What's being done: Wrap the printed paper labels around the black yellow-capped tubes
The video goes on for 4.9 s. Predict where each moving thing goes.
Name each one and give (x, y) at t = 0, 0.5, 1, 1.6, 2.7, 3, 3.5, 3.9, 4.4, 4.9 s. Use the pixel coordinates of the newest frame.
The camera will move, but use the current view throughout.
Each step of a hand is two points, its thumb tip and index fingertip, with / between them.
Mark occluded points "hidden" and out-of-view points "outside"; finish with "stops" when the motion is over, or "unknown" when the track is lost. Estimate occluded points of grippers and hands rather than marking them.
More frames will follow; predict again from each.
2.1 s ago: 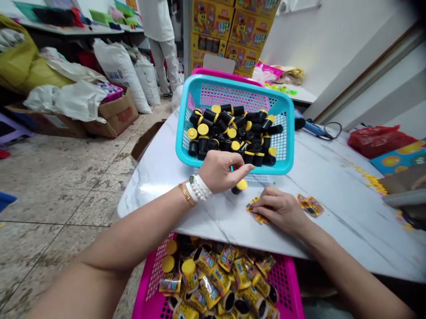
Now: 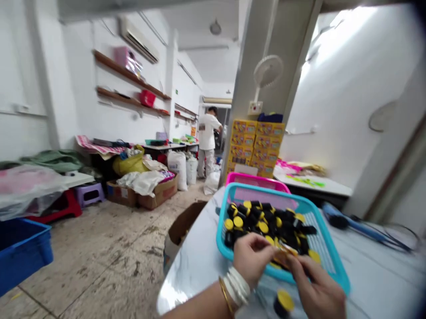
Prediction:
black tube with yellow cap: (283, 304) (283, 304) (285, 300) (296, 253) (287, 260) (281, 256) (285, 256) (287, 257) (288, 303) hidden
yellow printed label sleeve: (282, 256) (286, 254) (273, 245) (277, 248) (278, 255) (279, 256) (283, 255) (284, 255) (286, 300) hidden
left hand: (281, 251)/(276, 252) (286, 254)/(283, 254) (276, 242)/(274, 243) (278, 243)/(275, 246) (291, 255)/(285, 252) (287, 249)/(286, 255) (295, 268)/(294, 255) (290, 249)/(285, 262) (286, 243)/(281, 255) (287, 252)/(279, 257)
right hand: (288, 260)/(285, 264) (286, 262)/(288, 273) (291, 304)/(280, 298) (299, 259)/(300, 247) (287, 269)/(289, 256) (286, 264)/(284, 247) (291, 268)/(295, 260) (296, 269)/(288, 250) outside/(304, 314) (304, 262)/(308, 267)

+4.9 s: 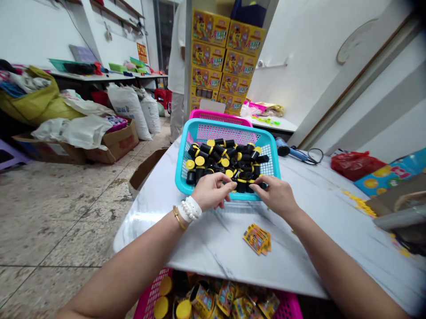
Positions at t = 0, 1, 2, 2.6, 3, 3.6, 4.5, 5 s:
yellow printed label sleeve: hidden (258, 240) (244, 187) (241, 192) (237, 187) (230, 180) (233, 180) (238, 182)
left hand: (241, 182)/(233, 186) (245, 196)/(241, 198) (240, 184)/(239, 191) (245, 189)/(239, 190) (241, 185)/(240, 186) (234, 174)/(226, 178) (230, 176)/(231, 179) (237, 175)/(235, 182)
right hand: (253, 185)/(255, 187) (250, 234)/(251, 238) (250, 180)/(249, 192) (246, 190)/(243, 199) (241, 176)/(243, 169) (248, 184)/(248, 176) (252, 182)/(252, 176) (246, 190)/(254, 182)

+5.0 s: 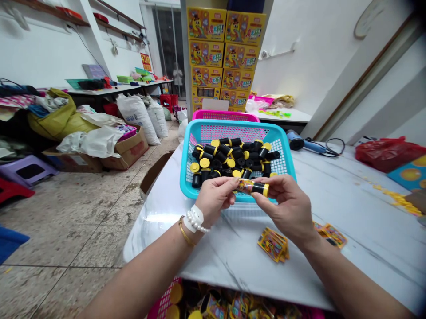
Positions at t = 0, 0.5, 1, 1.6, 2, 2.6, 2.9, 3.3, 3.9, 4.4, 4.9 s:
yellow printed label sleeve: (244, 185) (241, 191) (247, 191) (245, 191) (248, 192) (252, 203) (249, 205) (250, 207) (251, 214) outside hidden
black tube with yellow cap: (258, 189) (247, 191) (251, 192) (248, 192) (250, 193) (253, 204) (251, 207) (251, 208) (251, 215) outside hidden
yellow printed label sleeve: hidden hidden hidden hidden hidden hidden hidden hidden hidden (270, 244) (259, 206)
left hand: (243, 178)/(242, 185) (260, 198)/(252, 193) (258, 195)/(252, 191) (253, 193)/(250, 190) (253, 184)/(245, 191) (256, 188)/(253, 209) (254, 186)/(250, 210) (257, 189)/(250, 207) (255, 188)/(254, 207) (257, 191)/(250, 197) (263, 199)/(251, 212)
right hand: (254, 194)/(263, 185) (254, 201)/(253, 185) (257, 203)/(258, 189) (251, 200)/(252, 191) (256, 193)/(251, 188) (257, 206)/(257, 200) (257, 208)/(257, 204) (257, 210)/(256, 207) (259, 220)/(255, 217) (278, 295)/(262, 283) (264, 211)/(259, 208)

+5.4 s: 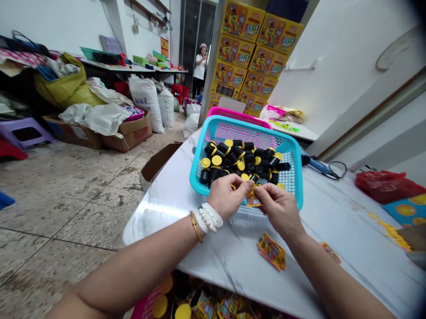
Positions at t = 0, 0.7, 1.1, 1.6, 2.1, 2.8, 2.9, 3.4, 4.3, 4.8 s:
yellow printed label sleeve: (254, 197) (262, 194) (261, 196) (253, 190) (245, 178) (243, 178) (243, 178) (244, 179) (255, 200) (259, 203)
black tube with yellow cap: hidden hidden hidden hidden hidden (261, 178) (259, 177) (261, 183) (270, 204) (265, 204)
left hand: (254, 182)/(249, 193) (256, 185)/(253, 194) (258, 190)/(258, 194) (255, 185)/(250, 189) (247, 174)/(242, 175) (240, 174)/(242, 175) (239, 173)/(241, 176) (241, 174)/(242, 177) (274, 204)/(266, 199) (272, 207)/(267, 201)
right hand: (256, 187)/(257, 199) (270, 188)/(265, 201) (270, 190)/(265, 202) (267, 174)/(263, 184) (239, 177)/(242, 174) (268, 174)/(264, 174) (266, 175)/(264, 175) (267, 179)/(269, 179) (269, 211)/(274, 198) (268, 211)/(273, 200)

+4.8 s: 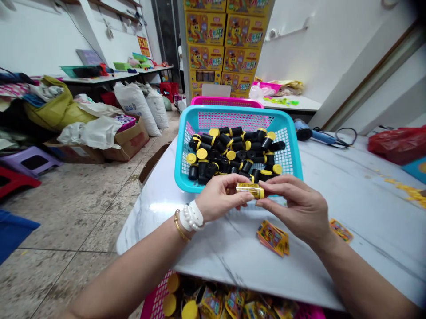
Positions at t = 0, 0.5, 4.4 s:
left hand: (257, 194)/(255, 187) (255, 181)/(247, 191) (241, 183)/(236, 202)

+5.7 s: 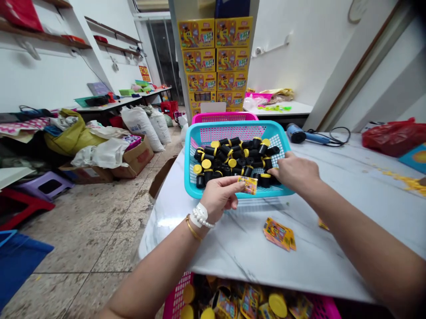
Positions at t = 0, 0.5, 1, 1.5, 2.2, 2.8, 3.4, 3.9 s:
yellow printed label sleeve: (248, 184) (239, 178) (238, 176) (238, 180) (242, 183) (245, 191) (245, 185) (253, 195)
black tube with yellow cap: hidden (264, 181) (268, 165) (251, 180) (250, 183) (250, 191) (249, 185) (255, 196)
left hand: (248, 183)/(247, 182) (240, 175)/(235, 177) (238, 174)/(236, 175) (235, 174)/(235, 177) (250, 181)/(246, 179) (259, 188)/(255, 189) (261, 193)/(254, 187) (253, 184)/(255, 196)
right hand: (270, 168)/(277, 168) (269, 177)/(275, 177) (270, 167)/(267, 160) (256, 183)/(255, 173) (255, 189)/(253, 174) (257, 197)/(255, 184) (253, 197)/(256, 186) (260, 197)/(259, 190)

